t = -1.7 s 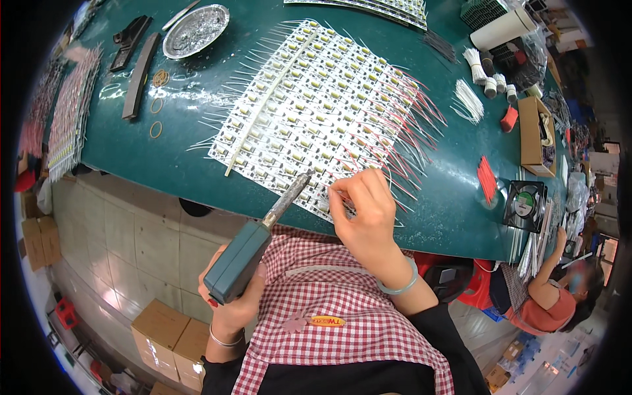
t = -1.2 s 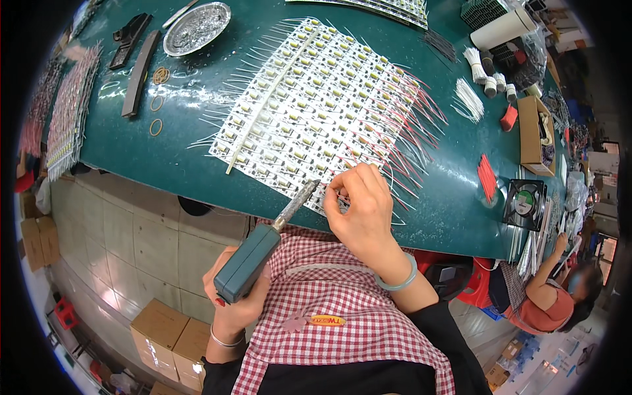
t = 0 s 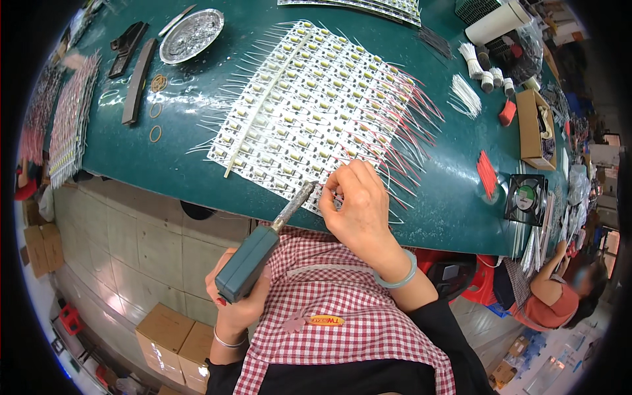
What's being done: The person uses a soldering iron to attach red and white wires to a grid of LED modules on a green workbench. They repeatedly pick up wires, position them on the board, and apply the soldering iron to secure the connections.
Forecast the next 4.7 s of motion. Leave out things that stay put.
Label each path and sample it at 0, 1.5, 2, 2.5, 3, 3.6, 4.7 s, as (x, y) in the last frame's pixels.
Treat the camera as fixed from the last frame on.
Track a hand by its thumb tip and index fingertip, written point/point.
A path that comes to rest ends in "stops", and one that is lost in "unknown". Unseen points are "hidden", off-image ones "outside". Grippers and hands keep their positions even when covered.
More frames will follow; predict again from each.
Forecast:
dark green soldering gun: (253, 256) (126, 154) (147, 196) (151, 216) (199, 249) (245, 265) (246, 266)
short red wire: hidden hidden (483, 173) (489, 175) (346, 191) (317, 198) (318, 195)
left hand: (264, 272)/(257, 259) (156, 159)/(147, 146) (180, 207)/(151, 184) (185, 224)/(155, 201) (227, 263)/(204, 238) (260, 280)/(249, 267) (261, 280)/(253, 268)
right hand: (331, 192)/(335, 190) (415, 186)/(420, 186) (482, 178)/(484, 177) (493, 176)/(496, 176) (358, 200)/(361, 193) (323, 204)/(329, 202) (325, 201)/(329, 200)

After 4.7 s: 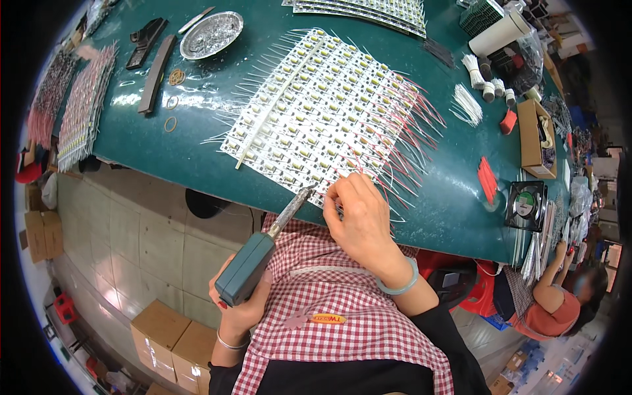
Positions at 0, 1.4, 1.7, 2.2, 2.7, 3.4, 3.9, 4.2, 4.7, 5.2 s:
dark green soldering gun: (252, 260) (268, 240) (270, 241) (245, 237) (208, 221) (158, 215) (131, 77) (97, 92) (102, 97) (101, 116)
short red wire: (327, 193) (336, 173) (336, 172) (338, 172) hidden hidden hidden hidden hidden hidden
left hand: (266, 274)/(259, 262) (280, 258)/(273, 245) (279, 257)/(273, 246) (266, 253)/(257, 241) (247, 238)/(232, 219) (195, 222)/(171, 201) (152, 85)/(149, 82) (126, 89)/(122, 80) (130, 97)/(132, 87) (134, 118)/(133, 103)
right hand: (333, 199)/(337, 198) (341, 177)/(346, 175) (341, 176)/(346, 174) (341, 173)/(346, 173) (452, 264)/(479, 222) outside (374, 299)/(378, 293) (425, 208)/(416, 203) (460, 118)/(460, 111) (462, 117)/(462, 111)

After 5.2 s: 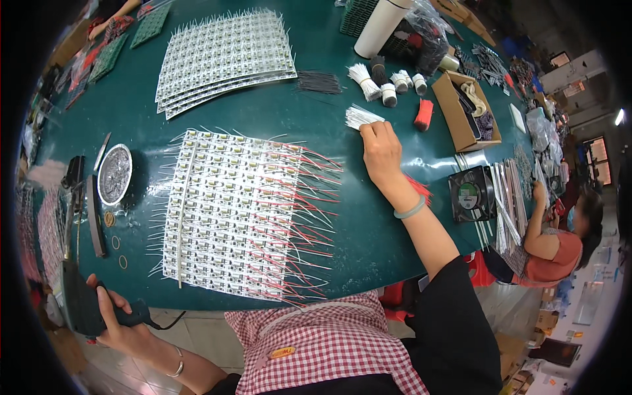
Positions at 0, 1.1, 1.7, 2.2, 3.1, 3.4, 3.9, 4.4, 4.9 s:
dark green soldering gun: (80, 294) (76, 305) (140, 243) (213, 211) (226, 204) (225, 207) (221, 205) (223, 207) (209, 215)
small bunch of white wires: (363, 124) (327, 136) (305, 122) (277, 143) (275, 149) (275, 147) (275, 145) (275, 147) (320, 126)
left hand: (99, 288)/(92, 273) (103, 302)/(89, 281) (175, 263)/(146, 232) (232, 234)/(214, 211) (238, 218)/(232, 210) (243, 222)/(232, 214) (239, 218)/(229, 215) (242, 223)/(228, 210) (228, 234)/(212, 214)
right hand: (367, 137)/(365, 132) (346, 144)/(341, 142) (321, 129)/(312, 122) (289, 160)/(278, 147) (288, 163)/(277, 149) (289, 162)/(277, 147) (288, 162)/(277, 147) (289, 158)/(278, 145) (332, 129)/(323, 122)

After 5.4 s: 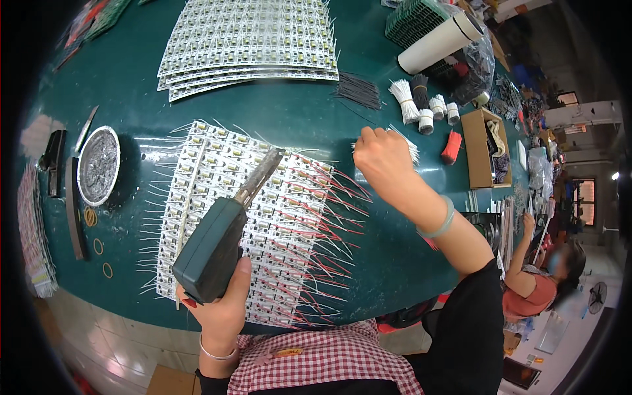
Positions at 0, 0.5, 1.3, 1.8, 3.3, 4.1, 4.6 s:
dark green soldering gun: (216, 241) (217, 242) (217, 242) (224, 242) (246, 226) (248, 231) (237, 236)
small bunch of white wires: (354, 146) (359, 159) (370, 146) (370, 153) (301, 159) stops
left hand: (237, 264)/(221, 241) (239, 266)/(222, 243) (240, 267)/(221, 242) (247, 266)/(226, 241) (259, 244)/(250, 233) (259, 248)/(252, 245) (254, 253)/(242, 239)
right hand: (369, 157)/(371, 157) (371, 156)/(375, 156) (378, 159)/(381, 152) (376, 168)/(380, 165) (313, 178)/(305, 161) stops

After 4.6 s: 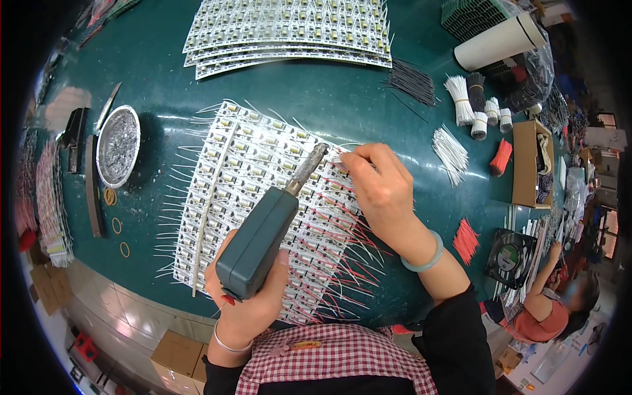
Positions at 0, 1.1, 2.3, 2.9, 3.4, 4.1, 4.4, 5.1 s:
dark green soldering gun: (264, 234) (270, 240) (250, 249) (259, 258) (260, 259) (253, 261) (256, 261) (245, 263)
small bunch of white wires: (344, 152) (337, 166) (342, 181) (331, 182) (332, 181) (332, 181) (332, 182) (368, 202)
left hand: (281, 254)/(269, 238) (283, 258)/(274, 247) (270, 269)/(255, 250) (273, 275)/(262, 263) (272, 276)/(263, 265) (268, 278)/(259, 266) (270, 278)/(261, 263) (266, 282)/(252, 266)
right hand: (358, 172)/(351, 157) (348, 187)/(342, 170) (357, 199)/(350, 183) (344, 202)/(335, 187) (347, 200)/(336, 186) (345, 201)/(336, 185) (346, 201)/(335, 185) (385, 215)/(376, 202)

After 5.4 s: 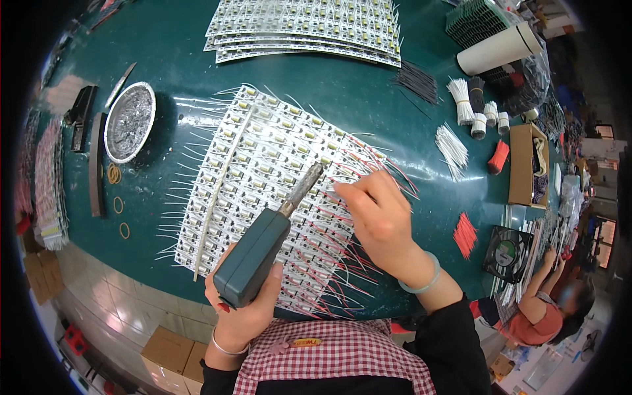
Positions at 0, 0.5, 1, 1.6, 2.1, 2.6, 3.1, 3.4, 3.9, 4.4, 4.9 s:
dark green soldering gun: (258, 249) (267, 255) (265, 258) (252, 262) (257, 269) (262, 270) (251, 274) (246, 276) (251, 280) stops
small bunch of white wires: (337, 185) (334, 182) (334, 182) (335, 194) (328, 196) (327, 195) (327, 195) (327, 206) (322, 209) stops
left hand: (276, 267)/(264, 251) (276, 273)/(268, 261) (273, 274)/(267, 267) (267, 279)/(258, 263) (267, 287)/(259, 272) (269, 285)/(261, 277) (265, 290)/(255, 275) (260, 292)/(250, 277) (262, 297)/(251, 282) stops
right hand: (354, 205)/(344, 188) (346, 202)/(339, 185) (346, 203)/(340, 184) (347, 213)/(342, 196) (342, 218)/(331, 200) (341, 217)/(331, 198) (340, 217)/(332, 198) (339, 226)/(332, 209) (334, 227)/(327, 212) stops

